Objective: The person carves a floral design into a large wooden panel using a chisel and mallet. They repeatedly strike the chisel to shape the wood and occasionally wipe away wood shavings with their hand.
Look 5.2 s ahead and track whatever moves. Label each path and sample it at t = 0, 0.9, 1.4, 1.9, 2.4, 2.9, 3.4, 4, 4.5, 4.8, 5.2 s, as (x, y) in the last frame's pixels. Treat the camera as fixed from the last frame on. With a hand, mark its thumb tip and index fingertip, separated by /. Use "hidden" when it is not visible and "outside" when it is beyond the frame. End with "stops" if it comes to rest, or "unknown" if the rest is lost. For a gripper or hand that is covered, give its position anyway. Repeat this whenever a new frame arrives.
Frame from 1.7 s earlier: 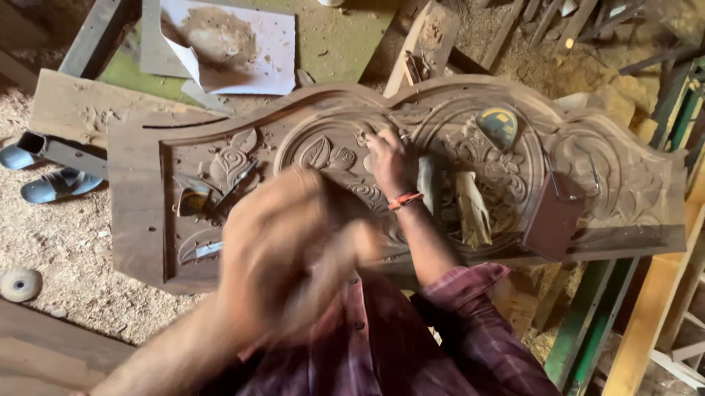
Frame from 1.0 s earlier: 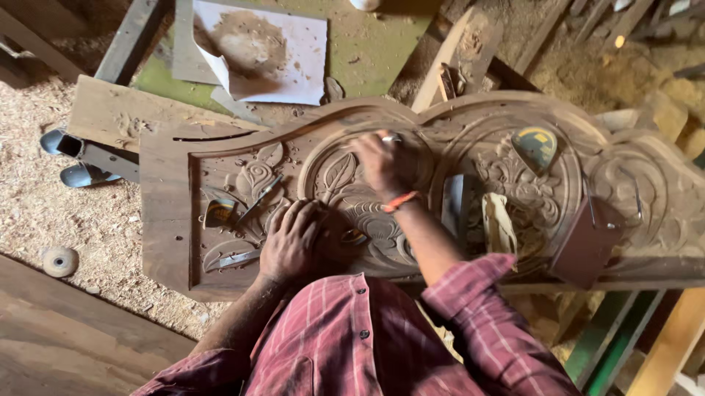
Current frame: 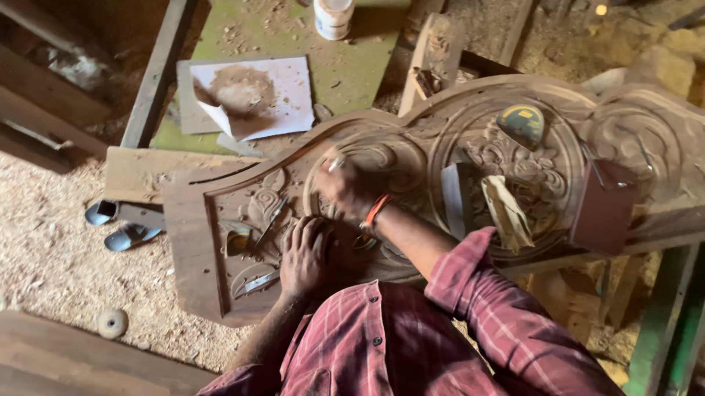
right hand: (326, 164)/(324, 166) (327, 192)/(331, 201) (341, 156)/(338, 156) (340, 141)/(336, 142) (363, 131)/(362, 137) (389, 135)/(381, 123) (411, 174)/(411, 165) (406, 158)/(405, 152) (404, 158)/(406, 149) (418, 181)/(411, 179) (395, 191)/(385, 180)

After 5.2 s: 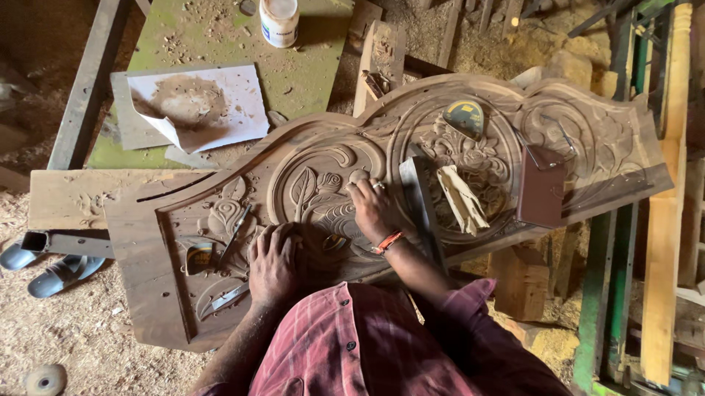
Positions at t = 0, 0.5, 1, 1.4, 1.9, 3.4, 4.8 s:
thin metal chisel: (235, 234) (235, 234) (235, 234) (235, 234) (235, 234) (239, 237) (313, 172)
wooden block mallet: (421, 209) (421, 209) (421, 209) (421, 209) (421, 209) (429, 207) (453, 220)
folded brown sandpaper piece: (359, 178) (344, 180) (353, 154) (351, 187) (348, 230) (351, 240) (351, 240)
left hand: (301, 248)/(296, 234) (303, 249)/(298, 235) (303, 252)/(295, 236) (304, 250)/(299, 238) (306, 252)/(298, 235) (228, 244)/(239, 240) (315, 173)/(305, 173)
right hand: (360, 197)/(349, 188) (354, 172)/(346, 171) (361, 164)/(352, 152) (337, 146)/(329, 139) (351, 226)/(342, 222) (408, 224)/(427, 186) (454, 243)/(450, 234)

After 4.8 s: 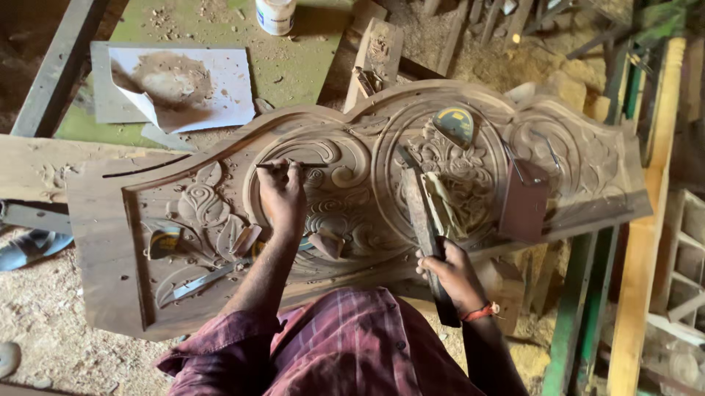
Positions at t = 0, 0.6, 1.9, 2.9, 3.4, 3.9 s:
thin metal chisel: (291, 165) (281, 145) (321, 143) (377, 147) (373, 159) (378, 155)
wooden block mallet: (426, 236) (437, 190) (375, 119) (437, 157) (415, 154) (445, 147)
left hand: (295, 166)/(284, 164) (283, 143)/(267, 142) (322, 149)/(326, 133) (371, 149)/(379, 149) (365, 159)/(381, 158) (368, 154)/(384, 156)
right hand: (426, 258)/(423, 248) (436, 225)/(436, 210) (390, 163)/(399, 125) (436, 199)/(445, 176) (403, 201)/(430, 179) (416, 190)/(447, 171)

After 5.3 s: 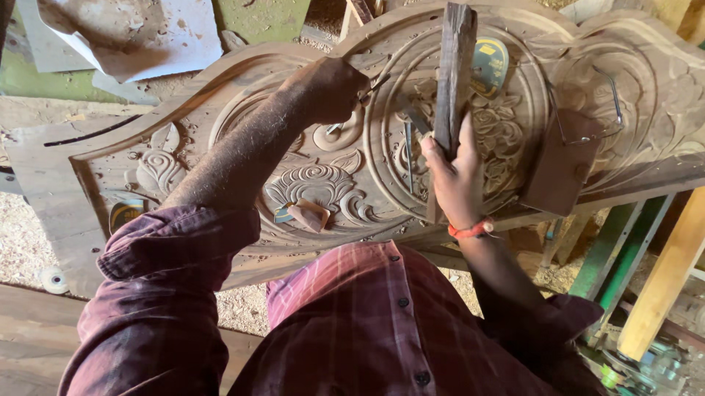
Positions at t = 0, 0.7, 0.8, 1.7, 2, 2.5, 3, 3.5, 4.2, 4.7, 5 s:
thin metal chisel: (355, 103) (353, 93) (352, 93) (334, 90) (326, 92) (321, 94) (309, 95) (301, 109) (283, 120) (268, 119) (268, 126)
wooden block mallet: (452, 97) (440, 67) (405, 85) (415, 45) (404, 33) (367, 57) (341, 22) (316, 72) (297, 83) (242, 70) (242, 98)
left hand: (347, 96)/(355, 97) (345, 97)/(352, 87) (344, 99)/(351, 87) (330, 89)/(331, 83) (321, 92)/(323, 85) (313, 95)/(312, 87) (312, 94)/(302, 98) (303, 103)/(293, 108) (296, 119)/(287, 118) (289, 124)/(280, 121) (293, 127)/(278, 128)
right hand: (423, 145)/(453, 105) (425, 124)/(455, 74) (414, 138)/(437, 81) (408, 101)/(436, 32) (405, 95)/(429, 18) (403, 106)/(395, 30) (372, 87)/outside (368, 113)/(333, 35) (355, 96)/(293, 53) (317, 106)/(264, 54) (320, 102)/(255, 81)

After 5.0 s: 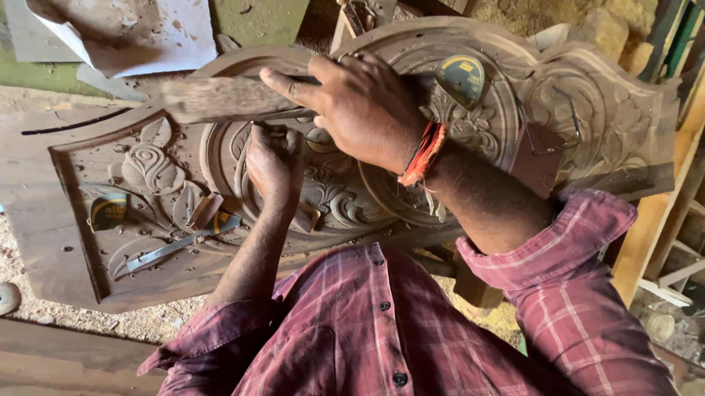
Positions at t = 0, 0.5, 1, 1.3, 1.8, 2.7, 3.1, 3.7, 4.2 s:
thin metal chisel: (271, 133) (296, 151) (263, 112) (322, 109) (330, 102) (332, 102) (332, 107) (337, 107) (346, 109)
wooden block mallet: (259, 97) (371, 90) (442, 143) (432, 132) (417, 102) (405, 65) (422, 66) (387, 67) (410, 67)
left hand: (294, 136)/(280, 135) (297, 156)/(287, 152) (291, 103)/(281, 89) (325, 107)/(315, 90) (329, 105)/(323, 89) (324, 110)/(322, 88) (327, 108)/(322, 99) (325, 109)/(328, 97) (330, 111)/(340, 96)
right hand: (326, 105)/(273, 82) (385, 155)/(391, 106) (439, 181)/(441, 170) (434, 170)/(437, 151) (424, 152)/(436, 111) (395, 93)/(410, 40) (409, 86)/(421, 42) (403, 101)/(404, 53) (409, 93)/(418, 46)

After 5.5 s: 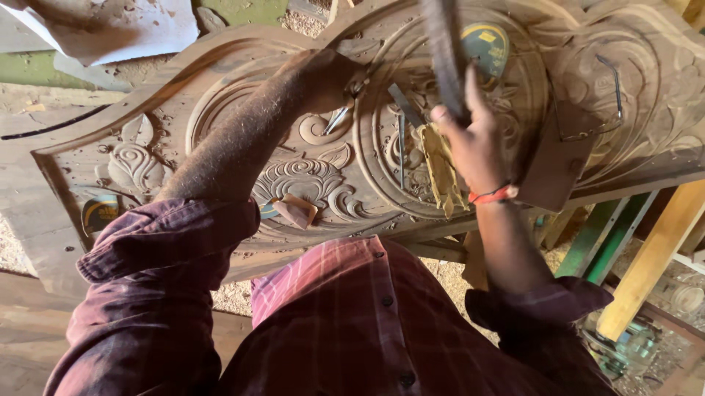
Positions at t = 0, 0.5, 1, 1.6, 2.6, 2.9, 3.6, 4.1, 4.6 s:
thin metal chisel: (352, 97) (354, 98) (362, 108) (358, 125) (353, 94) (341, 58) (261, 58) (185, 122) (276, 88)
wooden block mallet: (448, 68) (424, 88) (424, 109) (428, 138) (441, 151) (445, 153) (448, 157) (444, 154) (441, 152)
left hand: (348, 97)/(358, 85) (354, 105)/(366, 84) (354, 114)/(371, 103) (358, 128)/(372, 122) (340, 91)/(342, 88) (348, 83)/(343, 79) (274, 58)/(261, 55) (191, 116)/(178, 120) (293, 92)/(280, 83)
right hand: (436, 116)/(465, 66) (425, 136)/(447, 87) (426, 154)/(461, 113) (416, 181)/(432, 149) (424, 197)/(452, 161) (431, 194)/(459, 160) (433, 202)/(466, 160) (430, 198)/(458, 155) (425, 200)/(454, 155)

